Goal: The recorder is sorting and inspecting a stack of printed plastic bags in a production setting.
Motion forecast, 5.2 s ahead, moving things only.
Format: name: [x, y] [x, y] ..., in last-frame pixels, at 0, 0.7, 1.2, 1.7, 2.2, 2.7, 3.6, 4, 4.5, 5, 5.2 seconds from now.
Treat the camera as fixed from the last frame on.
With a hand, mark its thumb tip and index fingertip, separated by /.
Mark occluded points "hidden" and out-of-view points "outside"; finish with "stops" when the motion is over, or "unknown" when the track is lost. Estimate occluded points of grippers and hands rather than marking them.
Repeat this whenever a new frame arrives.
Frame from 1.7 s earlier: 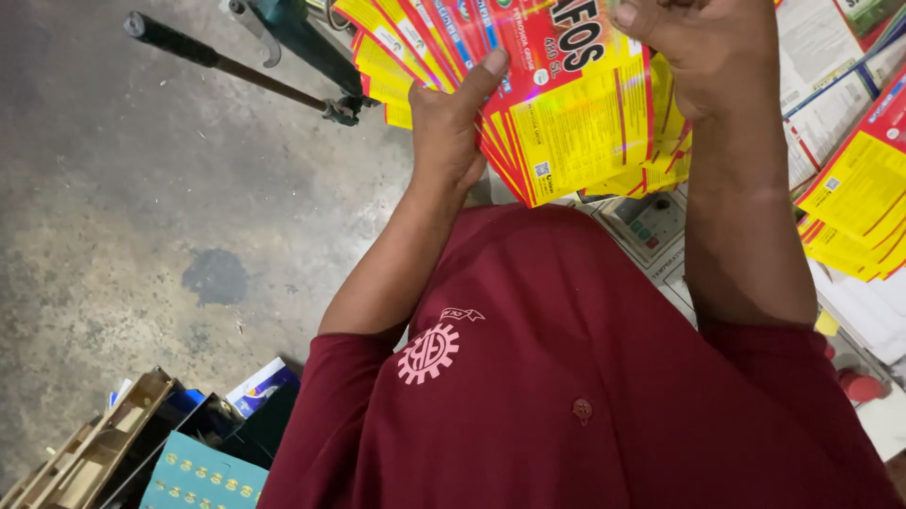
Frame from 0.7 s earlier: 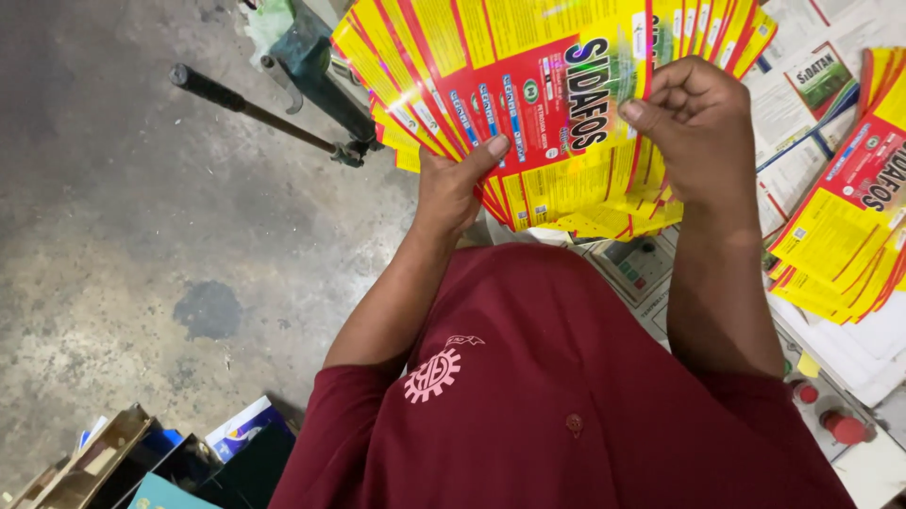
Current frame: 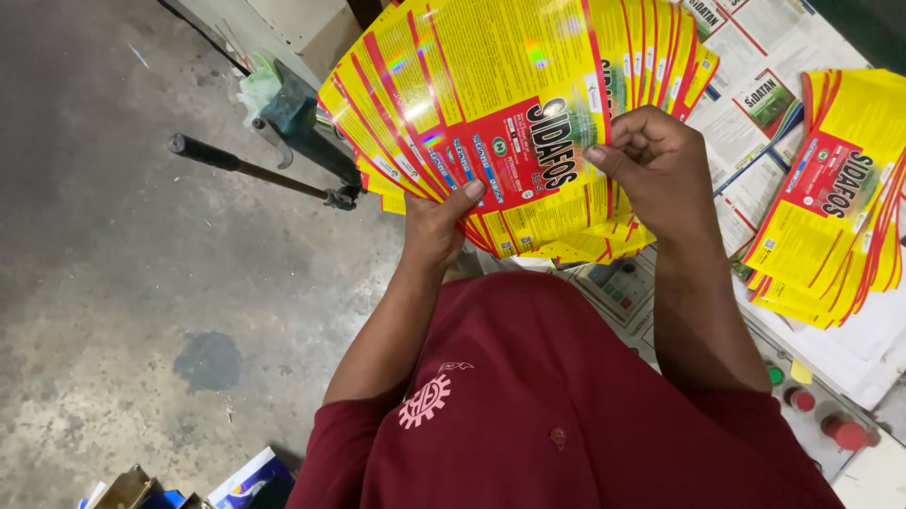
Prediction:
fanned stack of yellow and red SIDAFOS bags: [460, 127] [476, 144] [473, 149] [485, 159] [477, 160] [457, 162] [431, 169] [438, 168] [440, 169] [434, 180] [433, 179]
yellow and red SIDAFOS bag: [524, 127] [665, 97] [670, 141] [682, 237] stops
yellow and red SIDAFOS bag: hidden [509, 152] [506, 157] [510, 159] [532, 156] [620, 113] [609, 112] [573, 95] stops
small bunch of yellow and red SIDAFOS bags: hidden hidden hidden hidden hidden hidden hidden [483, 155] [517, 149] [582, 117] [568, 123]
left hand: [479, 186]/[457, 148] [481, 185]/[469, 153] [479, 183]/[466, 152] [486, 184]/[475, 154] [490, 188]/[478, 159] [468, 187]/[455, 156] [449, 192]/[437, 166] [459, 194]/[450, 169] [450, 195]/[444, 167] [438, 194]/[428, 167] [441, 194]/[431, 167]
right hand: [592, 151]/[606, 139] [714, 109]/[764, 66] unknown

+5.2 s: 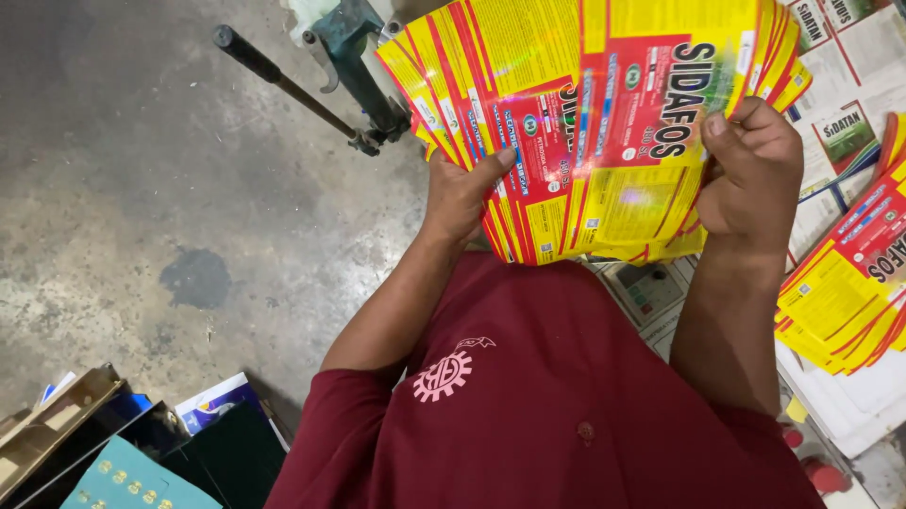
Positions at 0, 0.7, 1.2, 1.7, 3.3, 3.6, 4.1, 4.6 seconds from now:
fanned stack of yellow and red SIDAFOS bags: [503, 134] [500, 131] [517, 128] [510, 128] [542, 143] [499, 103] stops
small bunch of yellow and red SIDAFOS bags: [658, 106] [620, 116] [748, 87] [742, 96] hidden [718, 52] stops
yellow and red SIDAFOS bag: hidden hidden hidden hidden [570, 167] [578, 84] [600, 95] [605, 99]
left hand: [508, 152]/[504, 120] [518, 154]/[513, 123] [511, 151]/[507, 118] [513, 148]/[512, 126] [545, 141]/[521, 107] [488, 131]/[479, 113] [491, 124]/[482, 96] [492, 126]/[482, 99]
right hand: [715, 118]/[717, 109] [672, 131]/[684, 120] [786, 104]/[809, 86] [773, 117]/[787, 95] [547, 146]/[542, 85] [611, 101]/[621, 89] [636, 102]/[643, 92] [639, 109]/[647, 96]

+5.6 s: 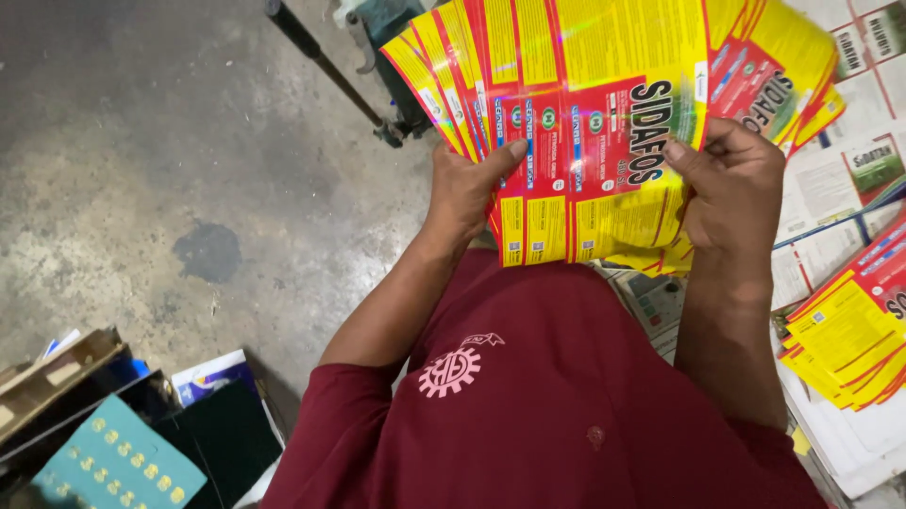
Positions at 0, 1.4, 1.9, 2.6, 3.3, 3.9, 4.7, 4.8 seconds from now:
fanned stack of yellow and red SIDAFOS bags: [524, 127] outside outside [518, 2] [498, 33] [491, 46] [505, 52] [506, 56]
yellow and red SIDAFOS bag: [634, 130] outside outside outside outside [860, 158] [837, 172] [836, 178]
left hand: [521, 144]/[510, 114] outside outside [520, 39]/outside [497, 54]/[472, 6] [474, 71]/[446, 33] [489, 77]/[469, 37] [489, 78]/[466, 38]
right hand: [672, 148]/[686, 124] outside outside outside outside outside outside outside

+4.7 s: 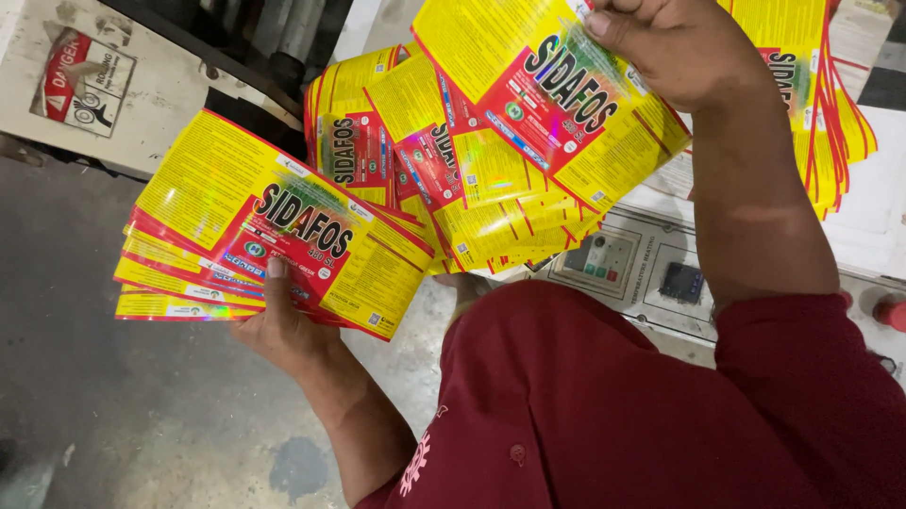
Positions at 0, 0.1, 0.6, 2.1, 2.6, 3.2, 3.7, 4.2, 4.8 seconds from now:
fanned stack of yellow and red SIDAFOS bags: [276, 233] [279, 235] [269, 239] [354, 236] [372, 220] [363, 206] [364, 205] [361, 203] [372, 205]
yellow and red SIDAFOS bag: hidden hidden hidden [454, 138] [573, 43] [559, 62] hidden hidden hidden
yellow and red SIDAFOS bag: hidden hidden hidden hidden [338, 239] [319, 220] [314, 231] [381, 182] [567, 133]
left hand: [276, 259]/[247, 247] [277, 259]/[247, 248] [271, 263]/[242, 248] [369, 244]/[355, 225] [367, 240]/[353, 221] [332, 214]/[322, 194] [332, 213]/[324, 193] [355, 227]/[341, 207] [377, 228]/[363, 207]
right hand: [592, 22]/[572, 22] [588, 29]/[566, 28] [569, 35]/[549, 32] [485, 118]/[489, 92] [609, 27]/outside [610, 31]/[597, 14] [442, 107]/[444, 107] [445, 145]/[451, 136] unknown

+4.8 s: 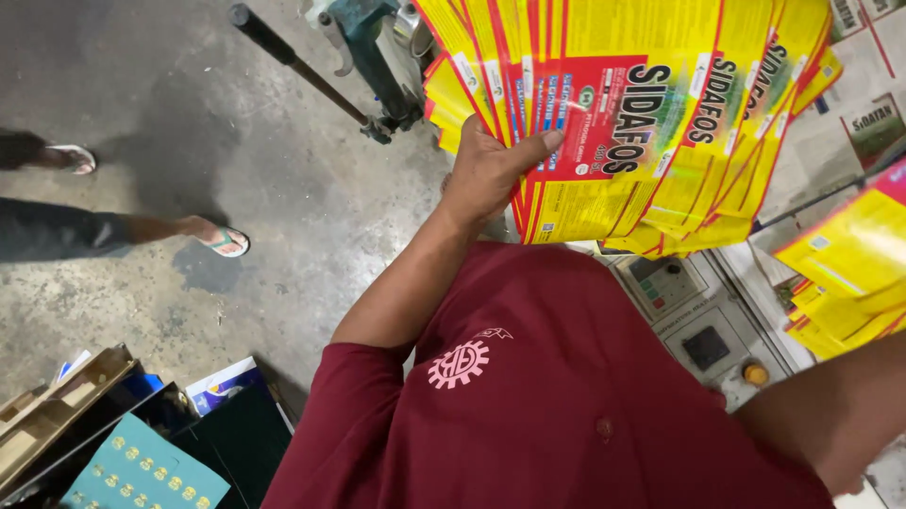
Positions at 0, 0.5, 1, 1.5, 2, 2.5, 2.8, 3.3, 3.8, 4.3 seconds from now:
fanned stack of yellow and red SIDAFOS bags: [573, 113] [594, 122] [558, 121] [546, 120] [568, 106] [604, 98] [606, 103] [613, 110] [599, 116] [615, 124]
yellow and red SIDAFOS bag: [773, 194] [861, 248] outside stops
yellow and red SIDAFOS bag: [616, 120] [636, 128] [656, 141] [652, 144] [703, 145] [716, 144] [720, 150] [705, 156] [713, 152] [863, 122]
left hand: [557, 139]/[559, 108] [570, 143]/[571, 108] [560, 150]/[559, 116] [561, 148]/[557, 115] [580, 138]/[577, 101] [615, 131]/[622, 94] [615, 134]/[629, 92] [611, 140]/[620, 94] [600, 142]/[605, 109] [600, 140]/[597, 105]

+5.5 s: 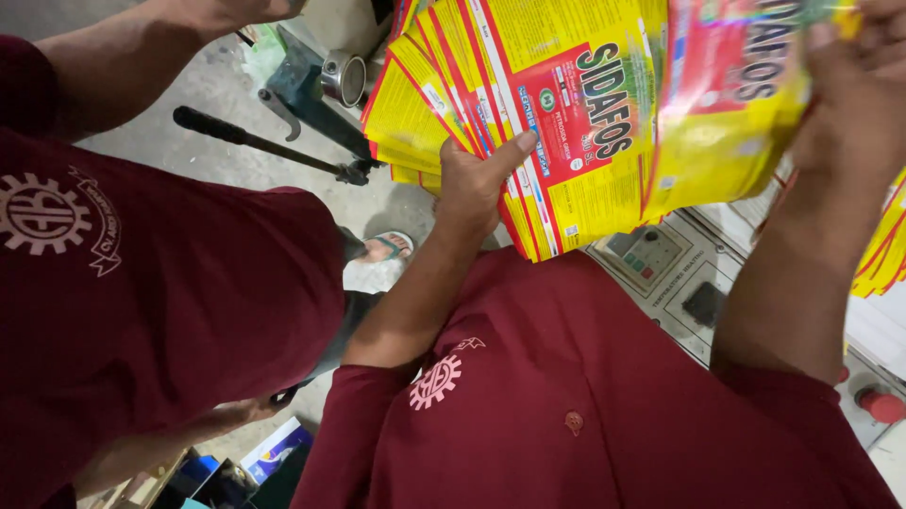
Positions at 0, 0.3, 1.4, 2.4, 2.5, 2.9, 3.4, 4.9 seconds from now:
fanned stack of yellow and red SIDAFOS bags: [545, 113] [542, 110] [537, 108] [523, 190] [503, 184] [517, 187] [482, 122] [482, 119]
yellow and red SIDAFOS bag with white edge: [580, 110] [574, 106] [582, 96] outside [328, 3] [399, 3] [638, 11] hidden
left hand: [528, 140]/[524, 111] [520, 139]/[517, 111] [516, 135]/[504, 102] [467, 156]/[454, 126] [457, 164]/[440, 122] [468, 162]/[458, 133] [468, 151]/[450, 117] [469, 138]/[455, 106]
right hand: [814, 46]/[834, 24] [823, 23]/outside [639, 98]/[656, 76] outside outside outside outside [604, 86]/[597, 76]

